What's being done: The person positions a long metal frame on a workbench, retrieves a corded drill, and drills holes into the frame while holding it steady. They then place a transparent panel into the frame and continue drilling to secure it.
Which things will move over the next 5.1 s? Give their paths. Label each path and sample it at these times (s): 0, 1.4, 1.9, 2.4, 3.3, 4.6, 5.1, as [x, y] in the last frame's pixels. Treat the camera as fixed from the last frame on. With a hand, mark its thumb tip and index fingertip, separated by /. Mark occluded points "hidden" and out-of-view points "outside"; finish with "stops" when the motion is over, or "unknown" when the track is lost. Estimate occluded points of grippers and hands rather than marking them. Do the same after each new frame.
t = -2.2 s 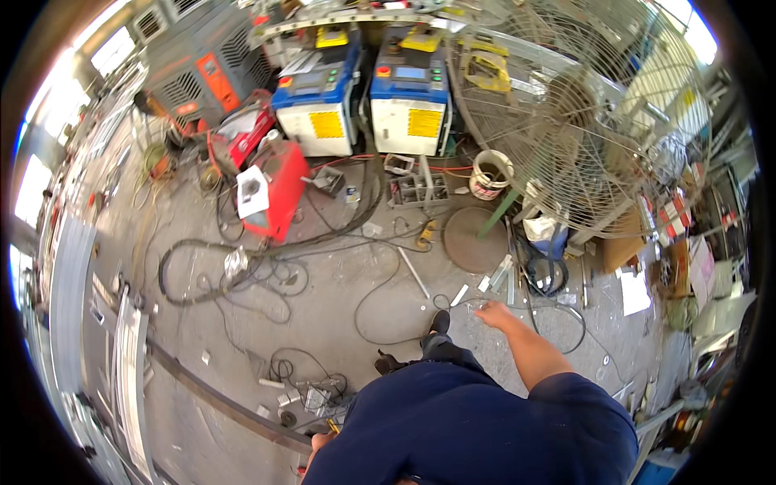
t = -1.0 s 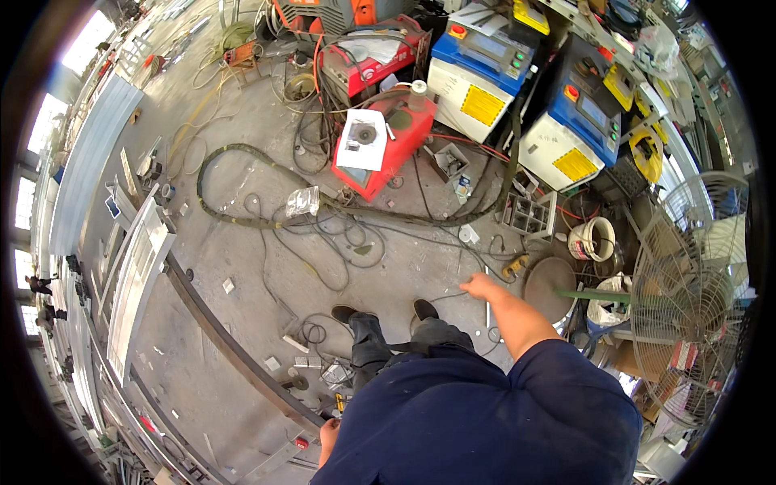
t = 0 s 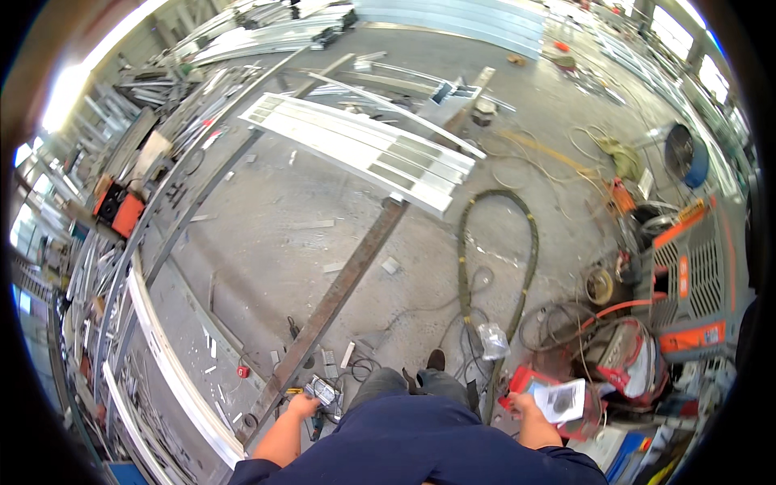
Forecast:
black smartphone: hidden hidden hidden hidden hidden [251, 91] [239, 118]
left hand: [318, 400]/[313, 402] [311, 284]/[308, 292] [294, 314]/[293, 325] [282, 215]/[281, 222] [241, 239]/[243, 246] [254, 85]/[253, 89] [250, 104]/[247, 111]
right hand: [509, 395]/[509, 402] [470, 228]/[471, 234] [468, 248]/[468, 254] [416, 238]/[424, 244] [307, 152]/[309, 153] [237, 96]/[259, 92] [225, 126]/[245, 123]

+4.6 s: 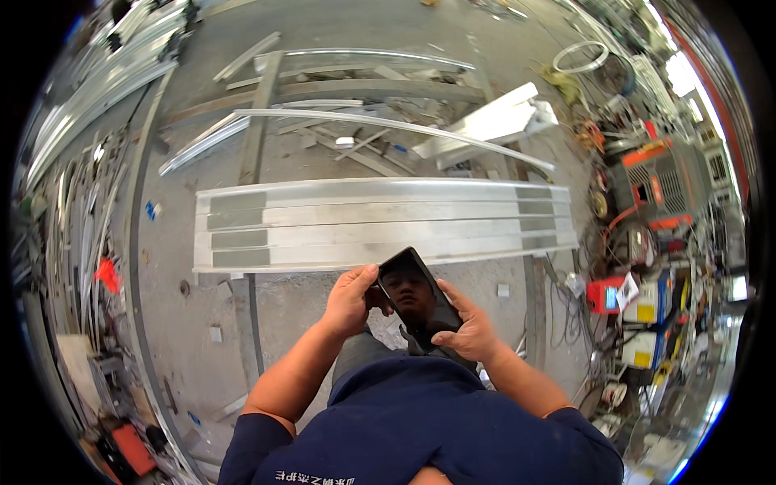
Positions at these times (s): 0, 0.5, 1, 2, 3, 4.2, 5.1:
black smartphone: [416, 295] [493, 362] [511, 415] hidden hidden hidden hidden
left hand: [370, 266]/[387, 279] [473, 326]/[479, 340] [510, 377]/[507, 378] [444, 334]/[438, 329] [487, 353]/[477, 343] [483, 318]/[472, 319] [494, 327]/[479, 324]
right hand: [431, 341]/[438, 282] [490, 394]/[504, 354] [525, 411]/[505, 401] [444, 459]/[434, 458] [471, 461]/[468, 462] [549, 423]/[543, 425] [557, 398]/[551, 401]

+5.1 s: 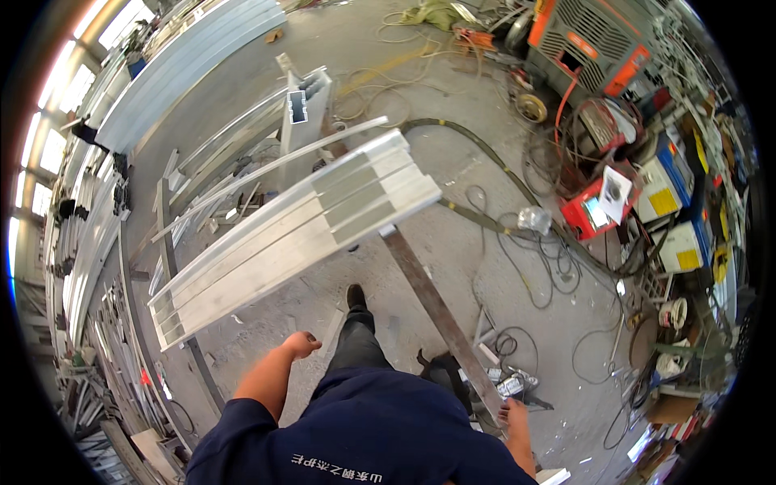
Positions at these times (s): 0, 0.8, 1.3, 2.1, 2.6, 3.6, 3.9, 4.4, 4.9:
square metal box of screws: hidden [305, 174] [305, 174] [326, 177] [344, 206] [250, 195] [238, 205] [268, 250] [265, 248]
left hand: [320, 344]/[312, 341] [250, 262]/[236, 266] [250, 249]/[229, 257] [243, 246]/[228, 252] [246, 247]/[227, 257] [255, 243]/[234, 254] [254, 241]/[238, 253] [262, 380]/[258, 382] [246, 336]/[246, 341]
right hand: [509, 400]/[505, 403] [382, 228]/[390, 219] [313, 180]/[318, 172] [339, 188]/[337, 178] [351, 224]/[359, 220] [264, 195]/[269, 191] [253, 215]/[260, 209] [280, 275]/[287, 271] [377, 344]/[390, 341]

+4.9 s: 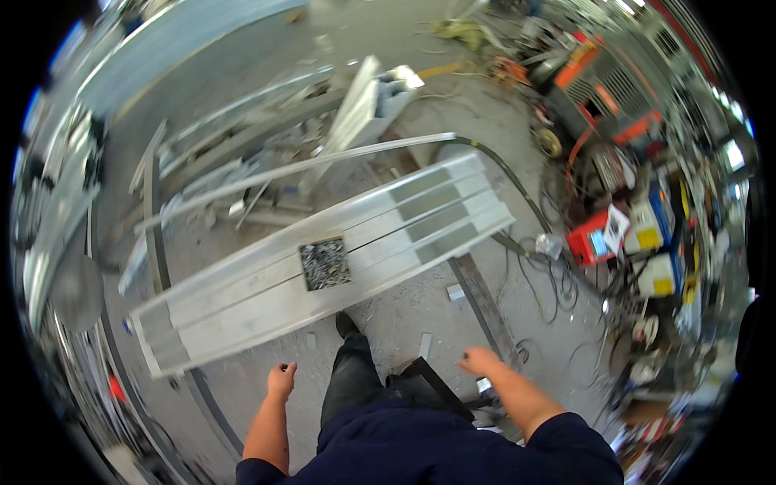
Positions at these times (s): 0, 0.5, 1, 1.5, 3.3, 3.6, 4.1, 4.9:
blue corded drill: hidden [538, 407] [538, 407] [538, 407] [540, 406] [559, 400] [599, 397] [545, 428]
left hand: [295, 365]/[289, 370] [326, 357]/[312, 354] [473, 271]/[462, 267] [475, 340]/[466, 333] [503, 453]/[496, 453] [481, 470]/[476, 468] [606, 396]/[600, 404] [548, 429]/[549, 419]
right hand: [459, 363]/[467, 359] [473, 481]/outside [414, 476]/[406, 474] [404, 484]/[397, 484] [550, 403]/[541, 407] [564, 407]/[559, 407] [588, 464]/[586, 459] [569, 451]/[576, 442]

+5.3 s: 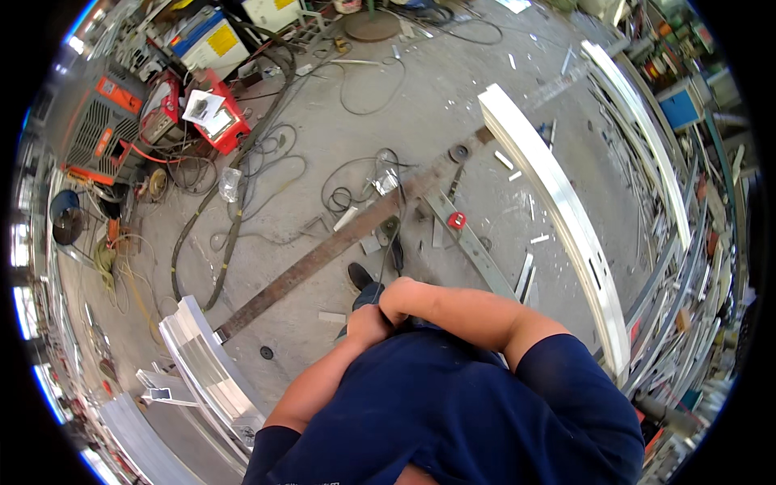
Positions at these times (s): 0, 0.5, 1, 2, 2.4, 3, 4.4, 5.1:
blue corded drill: [370, 298] [420, 314] [402, 304] [368, 292] [338, 326] [336, 437] outside outside
left hand: [392, 322]/[384, 319] [420, 338]/[410, 333] [422, 326]/[410, 320] [365, 311]/[361, 305] [356, 338]/[348, 330] [360, 414]/[356, 415] outside outside
right hand: [398, 324]/[400, 318] [428, 335]/[424, 330] [430, 324]/[426, 312] [451, 279]/[446, 279] [452, 265]/[448, 263] [414, 247]/[418, 248] [266, 434]/[263, 430] [253, 423]/[253, 419]

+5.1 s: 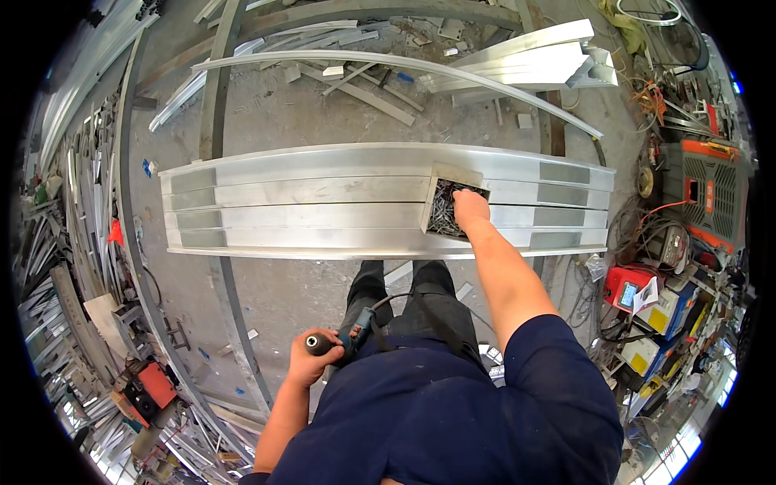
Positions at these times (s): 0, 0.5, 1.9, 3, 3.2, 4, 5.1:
blue corded drill: [343, 339] [338, 335] [373, 339] [379, 326] stops
left hand: [343, 351]/[336, 344] [340, 348]/[333, 340] [390, 350]/[379, 342] [393, 339]/[384, 331] [394, 340]/[383, 332] [391, 330]/[387, 318] [393, 317]/[390, 304]
right hand: [457, 203]/[459, 202] [455, 202]/[456, 202] [380, 338]/[373, 331] [384, 333]/[375, 330] [385, 332]/[376, 328] [386, 321]/[377, 302] [383, 312]/[377, 278]

